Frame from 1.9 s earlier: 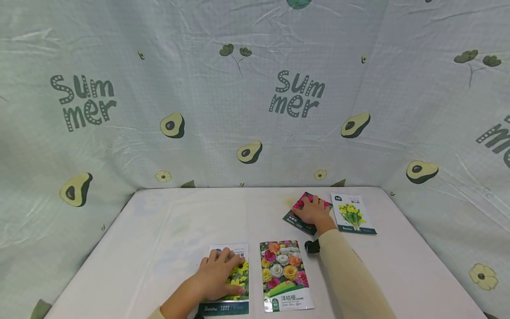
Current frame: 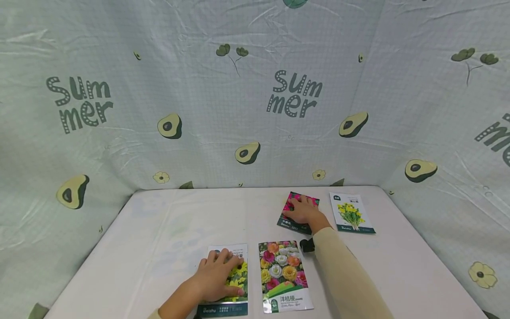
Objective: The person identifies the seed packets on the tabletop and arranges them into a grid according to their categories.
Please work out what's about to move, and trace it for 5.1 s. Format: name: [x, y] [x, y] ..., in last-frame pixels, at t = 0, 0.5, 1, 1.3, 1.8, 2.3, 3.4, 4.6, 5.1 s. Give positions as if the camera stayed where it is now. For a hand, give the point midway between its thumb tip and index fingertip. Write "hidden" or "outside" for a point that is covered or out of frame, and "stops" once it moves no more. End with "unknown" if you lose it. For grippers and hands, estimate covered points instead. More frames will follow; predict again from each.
pink flower seed packet: [299, 213] [298, 212] [296, 212] [294, 212] [291, 212] [288, 212] [283, 208] [276, 209] [273, 209]
right hand: [283, 206] [284, 205] [281, 205] [279, 206] [276, 205] [272, 206] [268, 203] [260, 205] [256, 205]

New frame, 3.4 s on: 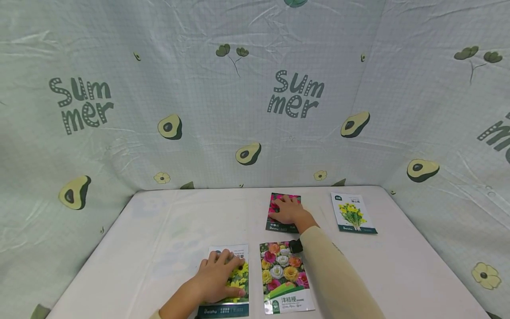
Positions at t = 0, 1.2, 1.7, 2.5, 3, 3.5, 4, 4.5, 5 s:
pink flower seed packet: [284, 213] [277, 214] [273, 214] [269, 214] [265, 214] [262, 216] [259, 216] [256, 216] [253, 217]
right hand: [268, 208] [260, 209] [256, 210] [252, 210] [249, 211] [245, 212] [242, 213] [239, 213] unknown

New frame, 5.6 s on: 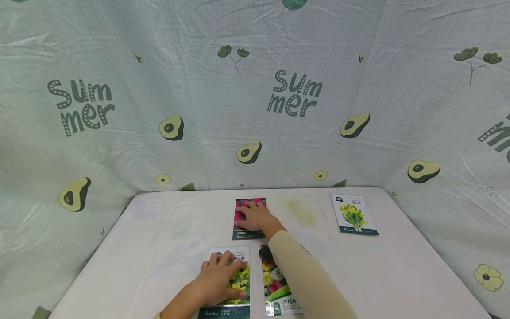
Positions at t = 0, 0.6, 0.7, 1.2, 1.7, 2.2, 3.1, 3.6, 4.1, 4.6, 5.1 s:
pink flower seed packet: [250, 219] [246, 219] [245, 219] [241, 218] [239, 218] [237, 219] [233, 219] stops
right hand: [233, 215] [229, 215] [229, 215] [225, 215] [222, 215] [221, 216] [217, 216] [215, 217] [215, 217] [217, 216] [218, 213]

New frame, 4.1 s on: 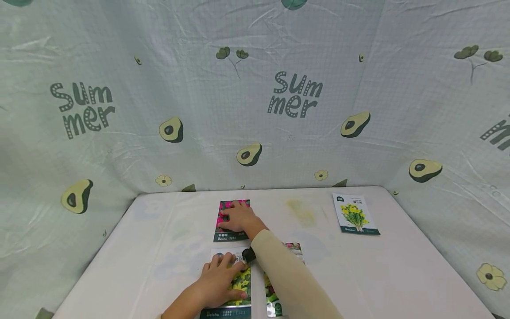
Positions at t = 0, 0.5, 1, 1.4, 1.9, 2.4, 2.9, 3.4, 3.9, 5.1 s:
right hand: [216, 218] [218, 217] [219, 214] [233, 207] [256, 201] [281, 203] [308, 206] [328, 208] [337, 211] [338, 212]

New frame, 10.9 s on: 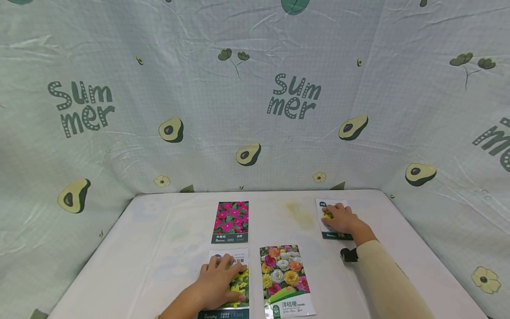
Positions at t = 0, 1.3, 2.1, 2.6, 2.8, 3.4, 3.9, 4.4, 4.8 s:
white seed packet with yellow bouquet picture: [336, 219] [328, 219] [322, 217] [318, 217] [318, 217] [315, 217] [312, 217] [307, 217] [304, 217]
right hand: [320, 214] [313, 215] [306, 214] [303, 214] [301, 214] [299, 214] [296, 214] [292, 214] [289, 214]

